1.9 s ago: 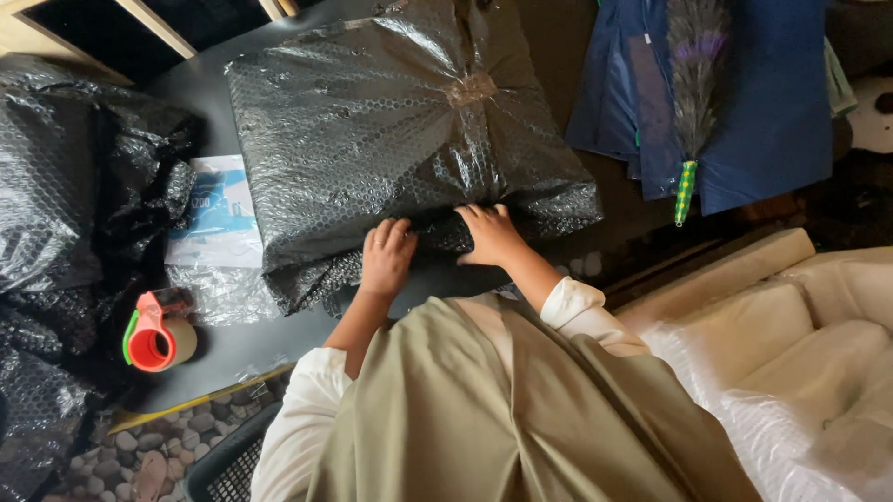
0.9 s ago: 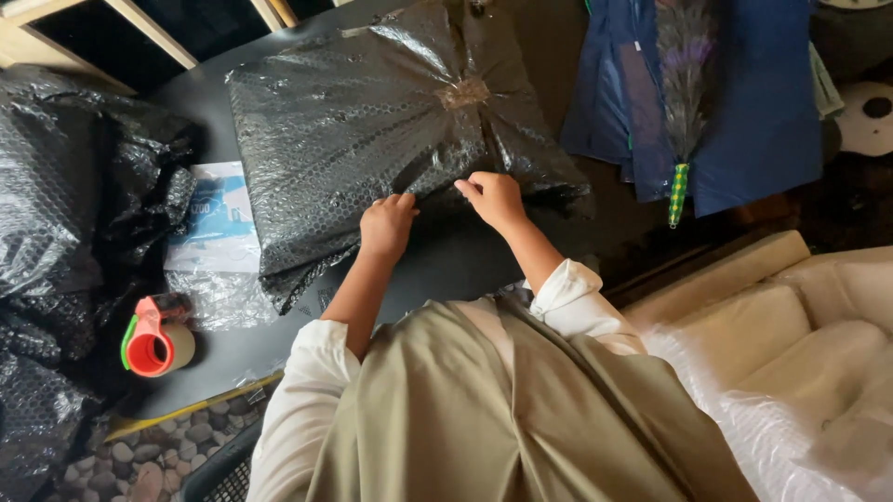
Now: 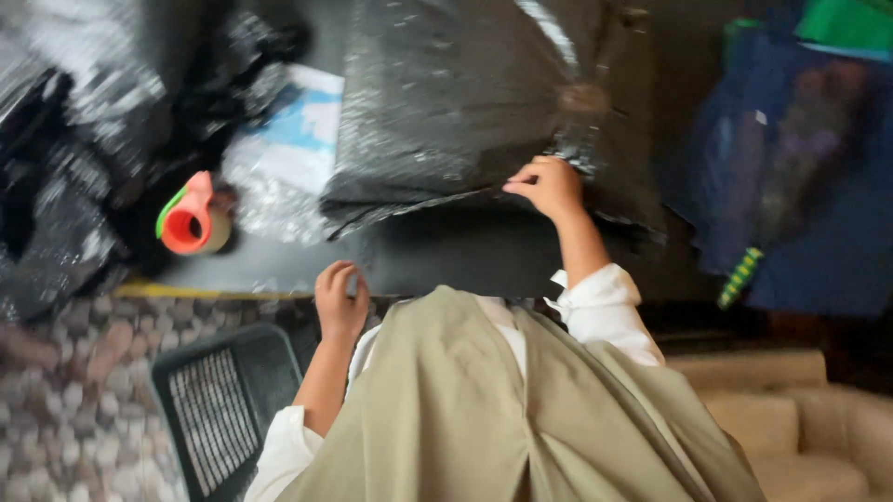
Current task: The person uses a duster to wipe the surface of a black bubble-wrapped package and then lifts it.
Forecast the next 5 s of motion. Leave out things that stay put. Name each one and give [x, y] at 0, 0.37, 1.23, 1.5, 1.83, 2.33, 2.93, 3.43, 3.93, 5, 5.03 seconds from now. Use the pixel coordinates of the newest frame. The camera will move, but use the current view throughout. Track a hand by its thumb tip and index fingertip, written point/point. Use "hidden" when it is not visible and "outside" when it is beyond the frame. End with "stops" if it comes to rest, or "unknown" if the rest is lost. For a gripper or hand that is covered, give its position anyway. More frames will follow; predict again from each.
black bubble-wrapped package: [495, 100] [485, 115] [492, 118] [499, 118] [504, 116] [509, 112] [510, 114] [510, 116] [515, 116] [518, 124] [518, 124]
small piece of clear tape: hidden [267, 299] [357, 273] [463, 233] [498, 196] [498, 188] [498, 184] [492, 184] hidden hidden hidden
left hand: [359, 279]/[357, 270] [263, 321]/[259, 328] [342, 280]/[346, 275] [454, 232]/[454, 224] [497, 190]/[496, 186] [497, 177]/[496, 171] [489, 198]/[492, 176] [387, 186]/[368, 158] [368, 228]/[360, 213] [398, 243]/[402, 234] [398, 241]/[401, 236]
right hand: [507, 189]/[514, 183] [507, 190]/[514, 178] [509, 190]/[515, 182] [508, 191]/[516, 181] [508, 188]/[516, 181] [508, 193]/[518, 171] [504, 197]/[506, 172] [505, 203]/[506, 176] [458, 223]/[457, 205] [408, 234]/[419, 240] [407, 231]/[415, 236]

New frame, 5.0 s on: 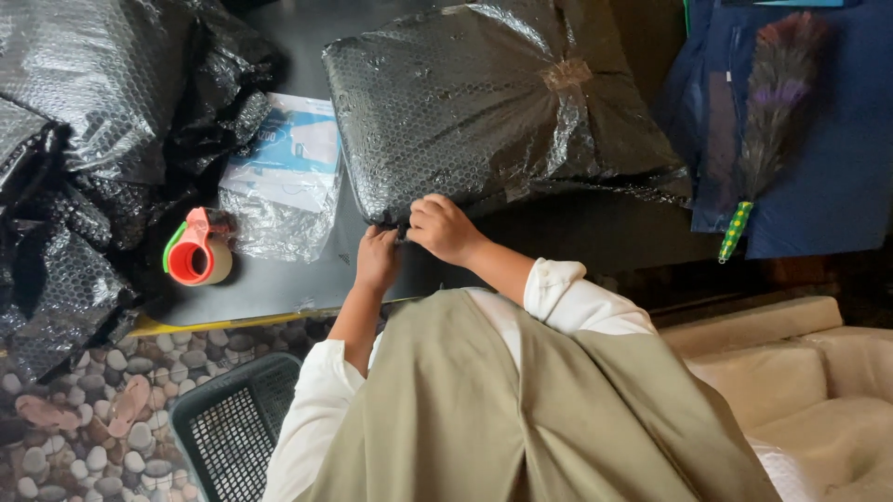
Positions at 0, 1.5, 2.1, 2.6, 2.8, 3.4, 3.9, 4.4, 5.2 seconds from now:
black bubble-wrapped package: [495, 112] [490, 106] [467, 115] [467, 109] [473, 107] [480, 106] [483, 103] [486, 103] [495, 110]
small piece of clear tape: hidden hidden hidden hidden hidden hidden [306, 345] [378, 266] [380, 198]
yellow plastic sheet: [230, 323] [230, 323] [230, 323] [230, 323] [230, 323] [261, 323] [292, 329] [235, 314] [235, 314]
left hand: [398, 244]/[401, 239] [376, 216]/[373, 210] [285, 343]/[279, 346] [310, 306]/[302, 285] [306, 300]/[303, 296] [303, 327]/[303, 327] [300, 359]/[303, 360] [369, 266]/[366, 262] [379, 202]/[376, 190]
right hand: [406, 229]/[414, 233] [404, 211]/[398, 206] [403, 212]/[394, 206] [405, 213]/[396, 207] [405, 213]/[397, 207] [406, 213]/[398, 207] [404, 210]/[396, 205] [405, 208]/[397, 206] [402, 210]/[392, 195]

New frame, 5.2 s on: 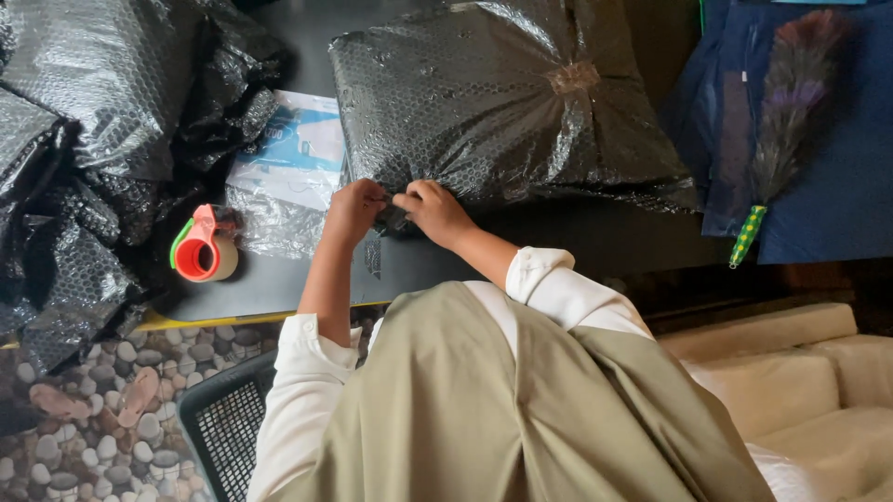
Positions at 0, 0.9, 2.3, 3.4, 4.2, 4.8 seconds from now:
black bubble-wrapped package: [502, 114] [501, 105] [503, 104] [488, 106] [482, 121] [473, 137]
yellow plastic sheet: [223, 321] [223, 321] [223, 321] [223, 321] [223, 321] [274, 319]
left hand: [384, 206]/[381, 193] [371, 210]/[362, 186] [589, 211]/[589, 209] [509, 220]/[516, 211] [326, 330]/[307, 324] [334, 322]/[332, 331]
right hand: [407, 214]/[397, 200] [467, 182]/[463, 158] [611, 233]/[611, 203] [611, 193]/[630, 177] [599, 202]/[614, 188] [585, 216]/[602, 207]

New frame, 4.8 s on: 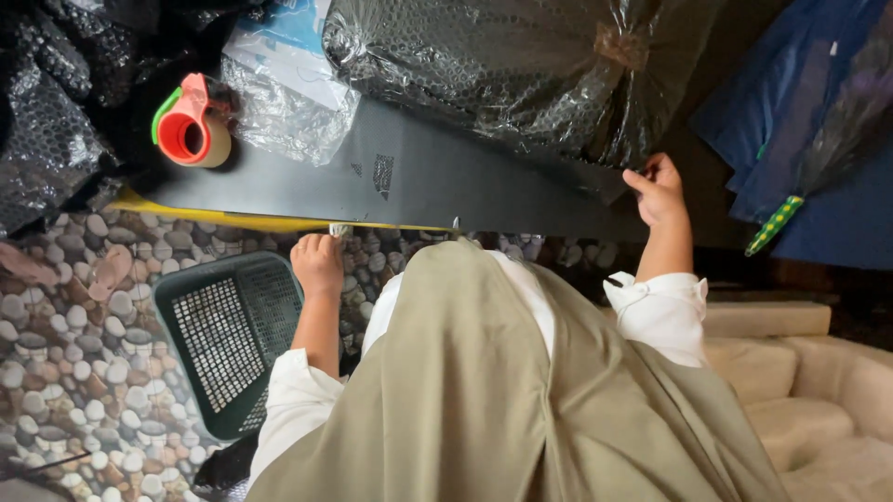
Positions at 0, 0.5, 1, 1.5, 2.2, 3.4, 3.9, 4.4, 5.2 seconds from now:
black bubble-wrapped package: [523, 56] [517, 71] [506, 57] [526, 10] [538, 10] [558, 13] [559, 12] [555, 13] [578, 7]
small piece of clear tape: [339, 230] [333, 257] [445, 235] [618, 172] [597, 176] [644, 164] [640, 166] hidden hidden
yellow plastic sheet: [272, 222] [283, 241] [167, 207] stops
left hand: [335, 236]/[332, 246] [322, 270]/[322, 278] [434, 219]/[425, 226] [616, 151]/[611, 155] [578, 178]/[602, 147] [635, 170]/[642, 163] [614, 209]/[629, 191] [632, 181]/[634, 166] [618, 215]/[639, 175]
right hand: [623, 173]/[644, 166] [620, 170]/[642, 165] [618, 171]/[639, 164] [613, 172]/[632, 163] [617, 175]/[633, 167] [616, 177]/[634, 169] [615, 177]/[634, 167] [615, 177]/[634, 168] [715, 169]/[721, 168]

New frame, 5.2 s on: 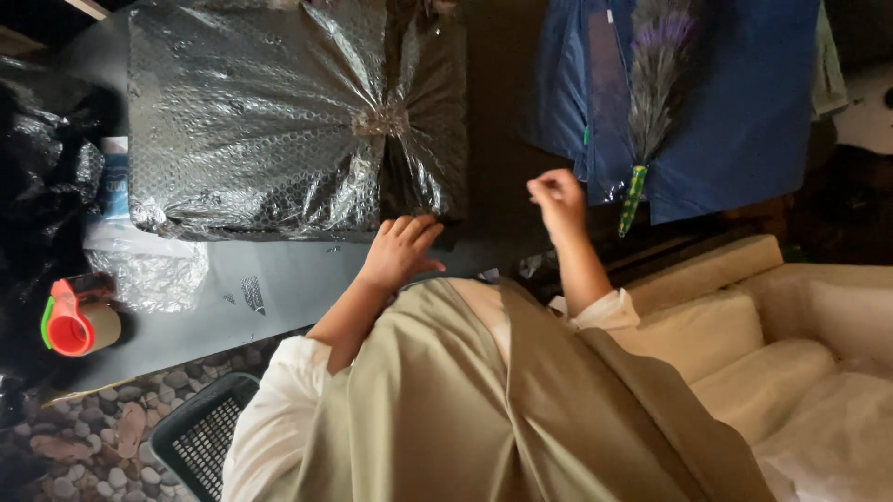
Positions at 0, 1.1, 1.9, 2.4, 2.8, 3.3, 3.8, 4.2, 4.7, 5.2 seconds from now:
black bubble-wrapped package: [300, 123] [296, 136] [287, 168] [271, 175] [275, 169] [281, 161] stops
feather duster with green handle: [653, 91] [495, 67] [292, 49] [115, 166] [78, 326] [29, 341] outside [119, 134] [85, 213] [22, 318]
left hand: [443, 267]/[440, 227] [193, 199]/[144, 186] [204, 304]/[198, 308] [229, 304]/[151, 286] [248, 278]/[230, 318] [256, 290]/[214, 270] [264, 287]/[185, 253] [261, 285]/[186, 253] [265, 285]/[189, 254] [258, 281]/[182, 255]
right hand: [532, 181]/[540, 177] [472, 199]/[486, 201] [455, 171]/[461, 150] [348, 167]/[329, 144] [338, 225]/[326, 208] [340, 231]/[324, 214] [359, 197]/[343, 175] [417, 165]/[416, 143] [423, 188]/[418, 166] [416, 213]/[410, 194]

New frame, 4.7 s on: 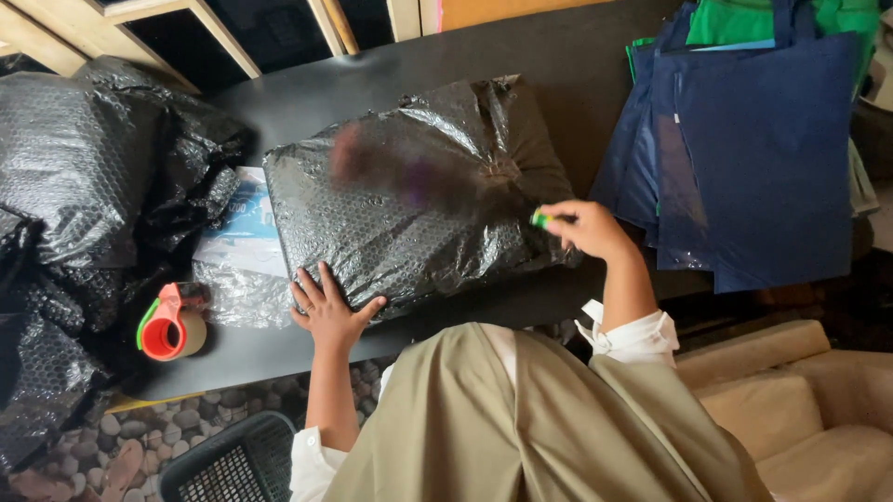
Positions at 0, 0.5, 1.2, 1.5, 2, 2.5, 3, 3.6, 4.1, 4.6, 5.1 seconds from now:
black bubble-wrapped package: [416, 195] [416, 193] [417, 197] [418, 199] [421, 199] [416, 200] [416, 203] [426, 256] [408, 190] [406, 199] [412, 206]
feather duster with green handle: [435, 181] [428, 237] [516, 144] [494, 136] [556, 122] [584, 124] [623, 167] [623, 167] [623, 167] [617, 159] [483, 111]
left hand: [385, 301]/[320, 266] [385, 295]/[318, 265] [383, 299]/[318, 265] [383, 300]/[318, 265] [384, 299]/[319, 264] [382, 300]/[317, 266] [299, 306]/[290, 301] [189, 324]/[190, 310] [321, 279]/[283, 273] [323, 298]/[272, 290] [363, 288]/[312, 259]
right hand: [549, 226]/[543, 209] [544, 246]/[536, 231] [616, 230]/[614, 215] [605, 239]/[601, 219] [615, 218]/[618, 201] [618, 224]/[621, 212] [588, 229]/[584, 230] [696, 225]/[666, 179] [552, 221]/[568, 198] [609, 265]/[646, 248] [573, 228]/[572, 214]

